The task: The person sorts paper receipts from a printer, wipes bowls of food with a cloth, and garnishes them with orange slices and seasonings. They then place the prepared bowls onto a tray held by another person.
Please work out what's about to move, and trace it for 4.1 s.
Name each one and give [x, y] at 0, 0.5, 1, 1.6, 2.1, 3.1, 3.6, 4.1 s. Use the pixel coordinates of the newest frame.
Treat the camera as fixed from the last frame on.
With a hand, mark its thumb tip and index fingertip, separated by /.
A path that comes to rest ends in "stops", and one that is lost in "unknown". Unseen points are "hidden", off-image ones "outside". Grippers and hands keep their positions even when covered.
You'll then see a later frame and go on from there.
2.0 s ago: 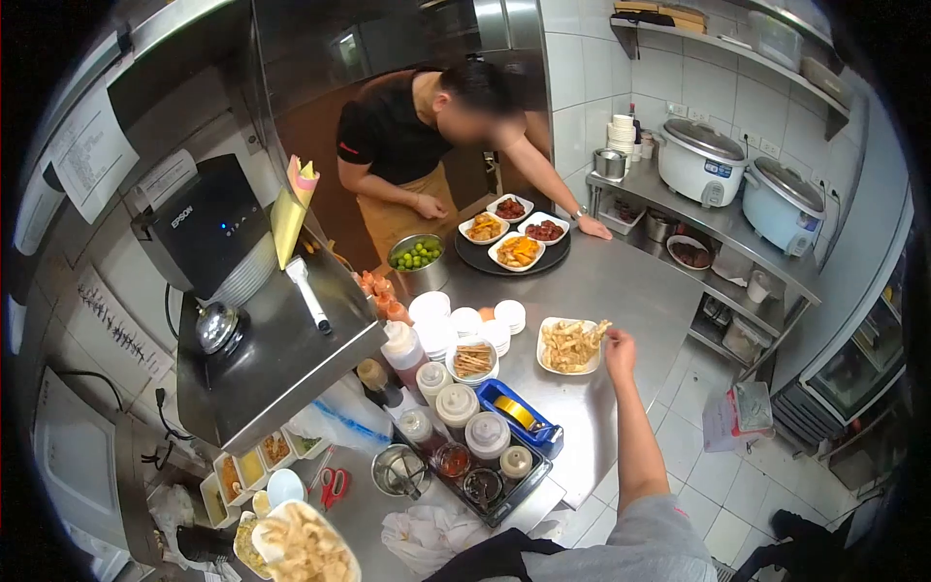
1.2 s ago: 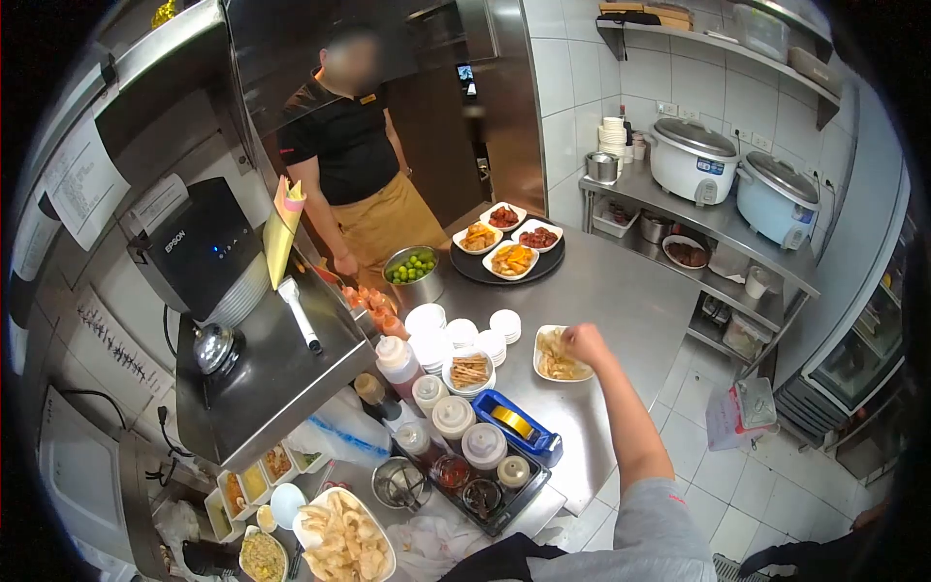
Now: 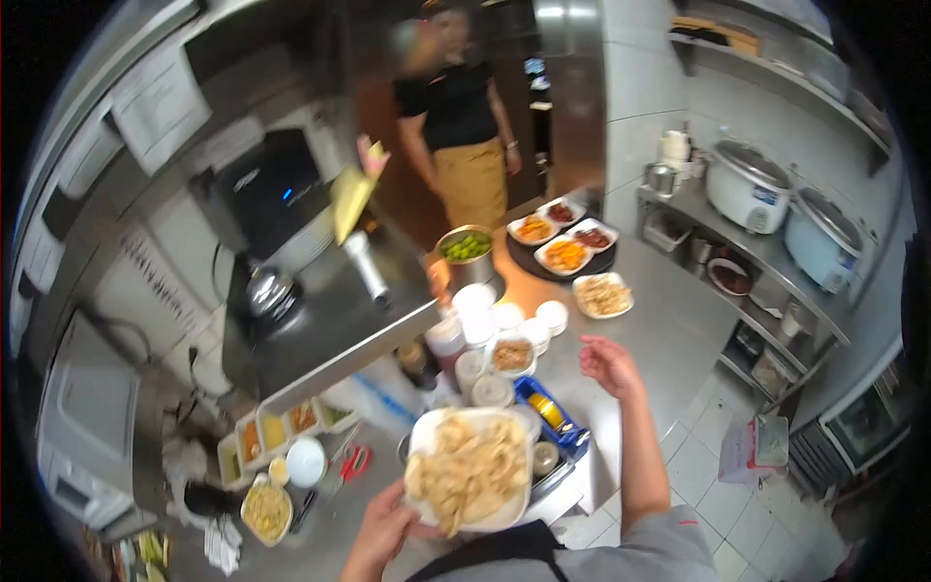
white bowl heaped with fried pieces: [468, 469] [522, 439] [564, 414] [639, 363] [642, 326] stops
small white sauce cup: hidden hidden hidden hidden hidden hidden [575, 363] [607, 396]
left hand: [419, 509]/[425, 478] [473, 478]/[476, 433] [528, 470]/[504, 388] [325, 357]/[323, 330] [351, 333]/[347, 327] [347, 333]/[342, 331] stops
right hand: [594, 347]/[580, 341] [583, 409]/[564, 406] [627, 395]/[606, 388] [660, 374]/[652, 371] [543, 345]/[544, 320] [537, 351]/[523, 323] [578, 377]/[572, 348] [600, 410]/[616, 378]

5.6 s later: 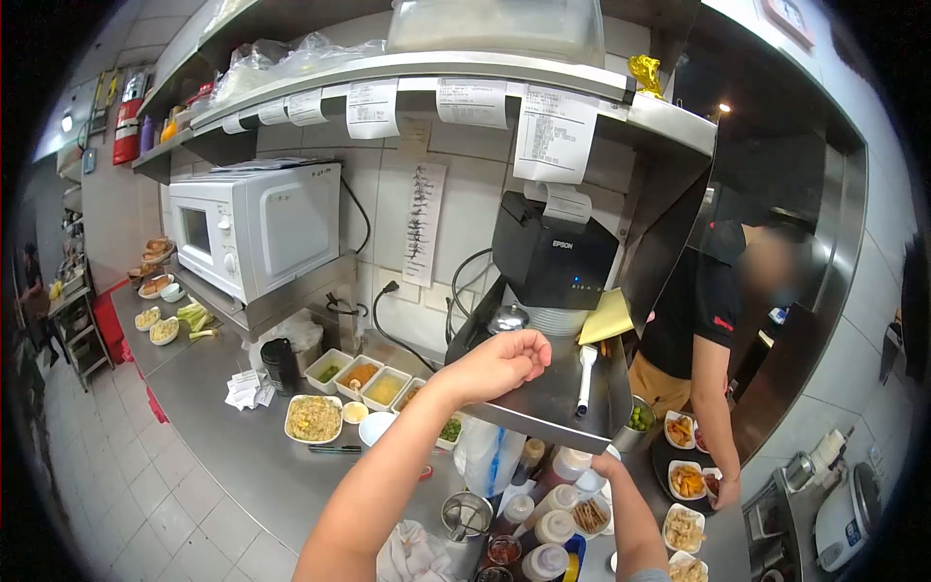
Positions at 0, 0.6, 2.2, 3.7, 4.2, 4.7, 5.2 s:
clear bottle of brown seasoning: hidden [671, 434] outside outside [636, 578] [654, 549] [551, 468]
right hand: [571, 460]/[571, 447] [654, 442]/[657, 431] outside/[648, 581] outside outside/[642, 581] [642, 551]/[651, 532] [540, 480]/[558, 453]

